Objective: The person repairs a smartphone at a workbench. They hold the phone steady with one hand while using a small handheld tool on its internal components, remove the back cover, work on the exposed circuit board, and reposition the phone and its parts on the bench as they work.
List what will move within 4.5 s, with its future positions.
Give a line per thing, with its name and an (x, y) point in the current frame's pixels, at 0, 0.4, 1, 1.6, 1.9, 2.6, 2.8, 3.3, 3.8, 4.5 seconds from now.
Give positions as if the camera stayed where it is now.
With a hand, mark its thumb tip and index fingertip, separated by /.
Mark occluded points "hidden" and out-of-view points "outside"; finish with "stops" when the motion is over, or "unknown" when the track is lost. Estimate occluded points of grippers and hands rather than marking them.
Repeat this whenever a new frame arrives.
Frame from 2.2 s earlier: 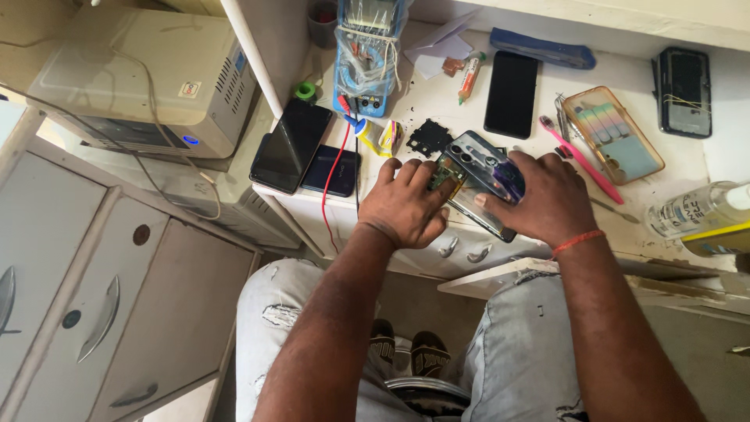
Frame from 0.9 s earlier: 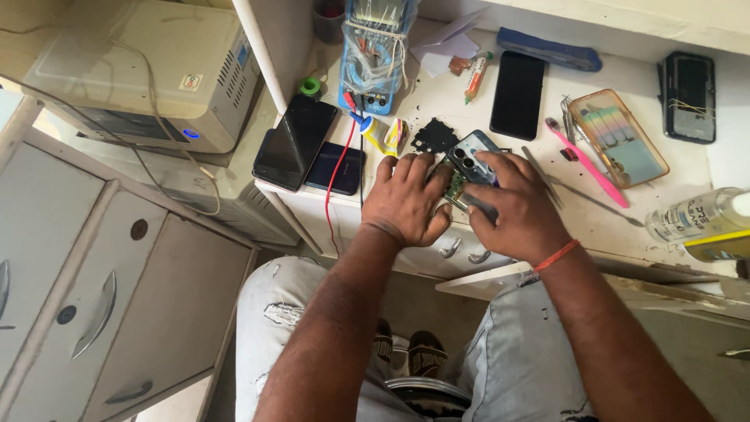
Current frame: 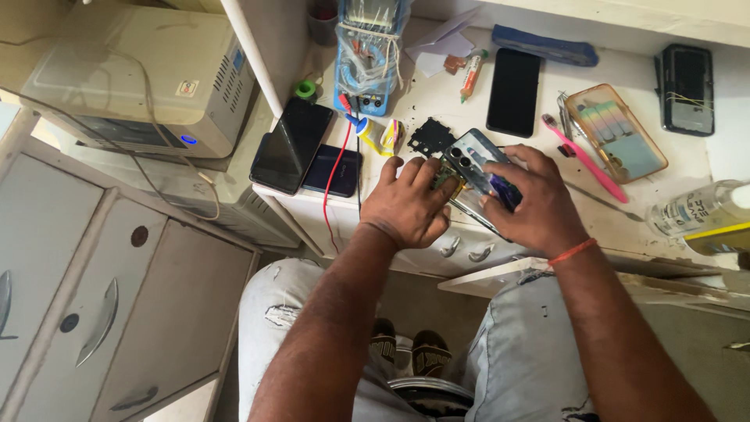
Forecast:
phone back cover with purple Joker print: (492, 172) (495, 179) (489, 203) (485, 181) (479, 184) (485, 187) (485, 187) (487, 205) (486, 199) (483, 246)
opened smartphone with exposed circuit board: (461, 192) (457, 185) stops
left hand: (444, 211)/(455, 177) (445, 212)/(454, 177) (445, 212)/(452, 177) (442, 208)/(445, 159) (443, 211)/(447, 165) (444, 212)/(454, 173) (445, 216)/(457, 180) (444, 213)/(457, 179) (438, 215)/(446, 176) (437, 216)/(442, 175)
right hand: (487, 202)/(488, 170) (480, 205)/(508, 156) (479, 203)/(466, 185) (479, 206)/(468, 188) (472, 207)/(466, 187) (475, 202)/(472, 188) (475, 203)/(471, 188) (475, 203)/(467, 180) (472, 208)/(464, 189) (470, 207)/(465, 192)

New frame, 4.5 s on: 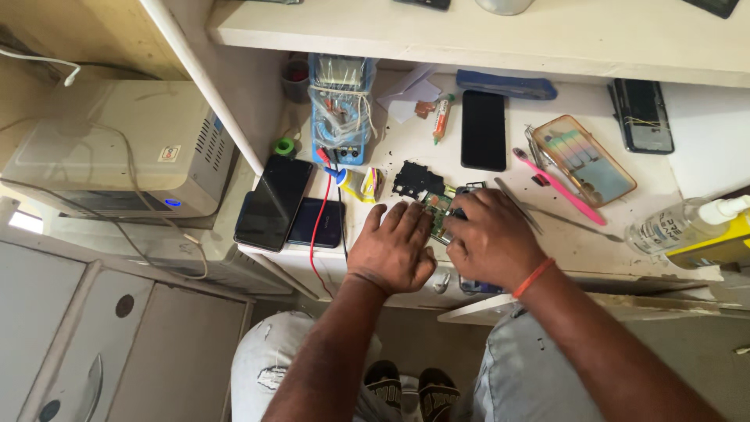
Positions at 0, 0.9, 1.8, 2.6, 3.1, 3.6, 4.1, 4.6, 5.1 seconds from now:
phone back cover with purple Joker print: (473, 279) (483, 263) (485, 259) (482, 258) (482, 256) (475, 244) stops
left hand: (426, 252)/(426, 212) (428, 252)/(426, 212) (429, 262)/(444, 227) stops
right hand: (456, 241)/(449, 227) (467, 233)/(452, 223) (466, 225)/(453, 223) (471, 232)/(449, 223) (473, 231)/(452, 226) (478, 239)/(454, 225) (474, 245)/(453, 224) (473, 239)/(453, 222) (462, 235)/(450, 217)

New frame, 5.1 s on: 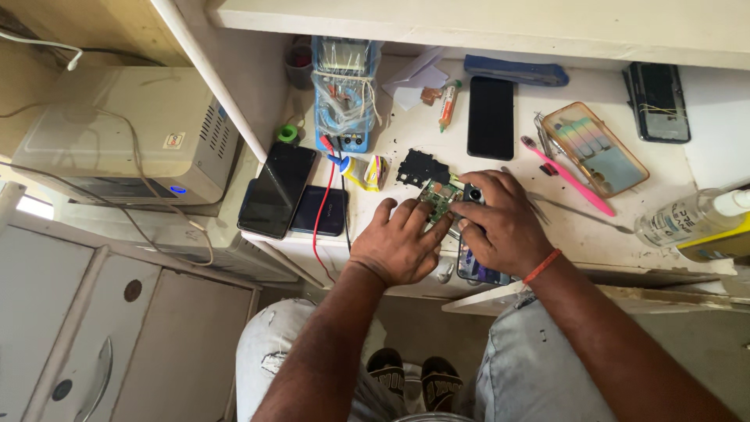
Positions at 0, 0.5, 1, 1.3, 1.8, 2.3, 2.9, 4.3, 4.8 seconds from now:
phone back cover with purple Joker print: (476, 237) (475, 241) (476, 241) (473, 240) (471, 244) (473, 241) (471, 243) (463, 272) (468, 259)
left hand: (435, 248)/(448, 212) (435, 249)/(447, 212) (435, 248)/(448, 212) (436, 248)/(449, 212) (436, 247)/(448, 211) (435, 247)/(445, 213) (436, 246)/(446, 212) (437, 247)/(430, 207) (434, 245)/(431, 206)
right hand: (467, 225)/(455, 206) (469, 225)/(454, 201) (467, 225)/(450, 203) (466, 212)/(450, 199) (464, 206)/(455, 201) (464, 211)/(451, 202) (463, 219)/(453, 209) (450, 231)/(450, 221) (462, 228)/(454, 222)

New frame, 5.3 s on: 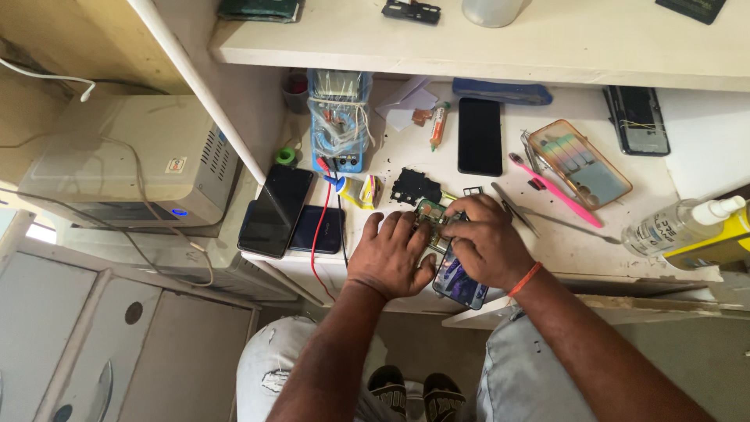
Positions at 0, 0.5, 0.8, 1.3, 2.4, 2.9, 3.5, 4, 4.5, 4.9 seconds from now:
left hand: (431, 261)/(424, 223) (430, 268)/(442, 242) (428, 270)/(435, 245) (428, 269)/(440, 241) (429, 264)/(439, 235) (430, 266)/(439, 236) (431, 265)/(437, 238) (434, 262)/(437, 229) (433, 264)/(425, 232) (434, 264)/(425, 238)
right hand: (459, 240)/(447, 233) (454, 228)/(447, 229) (444, 240)/(444, 237) (469, 224)/(449, 216) (462, 232)/(443, 222) (465, 234)/(448, 225) (446, 230)/(448, 231) (464, 221)/(453, 219) (466, 205)/(464, 190) (409, 179)/(414, 158)

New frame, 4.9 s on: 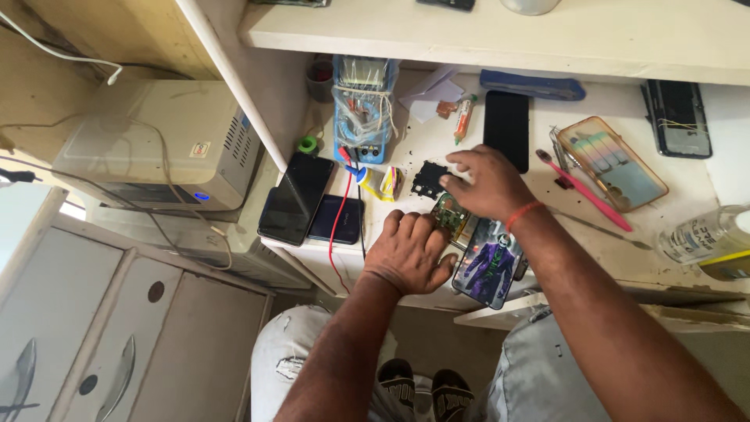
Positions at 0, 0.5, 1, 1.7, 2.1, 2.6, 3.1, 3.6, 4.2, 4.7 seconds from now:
black plastic motherboard cover: (430, 181) (431, 182) (444, 174) (460, 215) (458, 219) (457, 217) (455, 215) (460, 216) (455, 213) (450, 211)
left hand: (452, 260)/(443, 234) (455, 260)/(441, 239) (456, 259)/(444, 235) (438, 247)/(428, 200) (433, 238)/(425, 207) (438, 234)/(428, 205) (438, 235)/(433, 210) stops
right hand: (431, 173)/(437, 151) (420, 182)/(438, 161) (439, 161)/(445, 152) (477, 204)/(478, 197) (471, 207)/(473, 199) (464, 205)/(467, 198) (460, 206)/(466, 199) (479, 197)/(477, 192) (453, 234)/(454, 204) (452, 232)/(456, 213)

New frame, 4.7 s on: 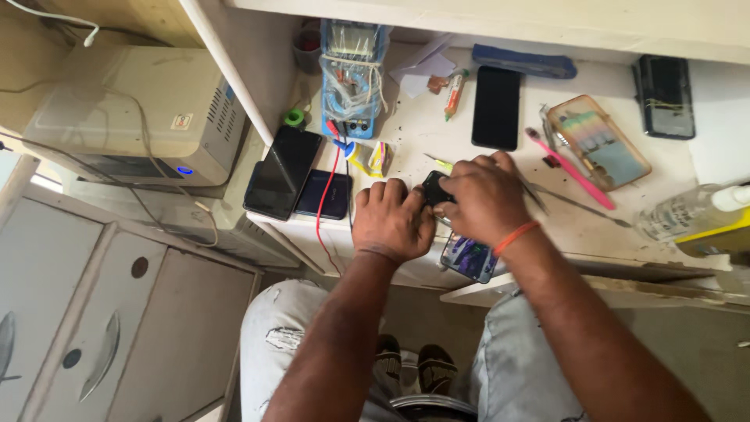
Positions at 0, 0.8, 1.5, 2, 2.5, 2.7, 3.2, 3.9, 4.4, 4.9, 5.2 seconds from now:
small yellow-green screwdriver: (443, 164) (443, 164) (458, 162) (483, 136) (517, 154) (518, 155) (487, 149) (466, 156) (464, 154) (443, 157) (440, 150)
right hand: (440, 210)/(444, 192) (444, 196)/(446, 186) (463, 172)/(461, 175) (479, 144)/(487, 141) (501, 153)/(503, 150) (488, 165)/(493, 157) (468, 153)/(500, 116) (457, 158)/(481, 125) (456, 159)/(480, 126) (438, 165)/(453, 133) (434, 156)/(447, 129)

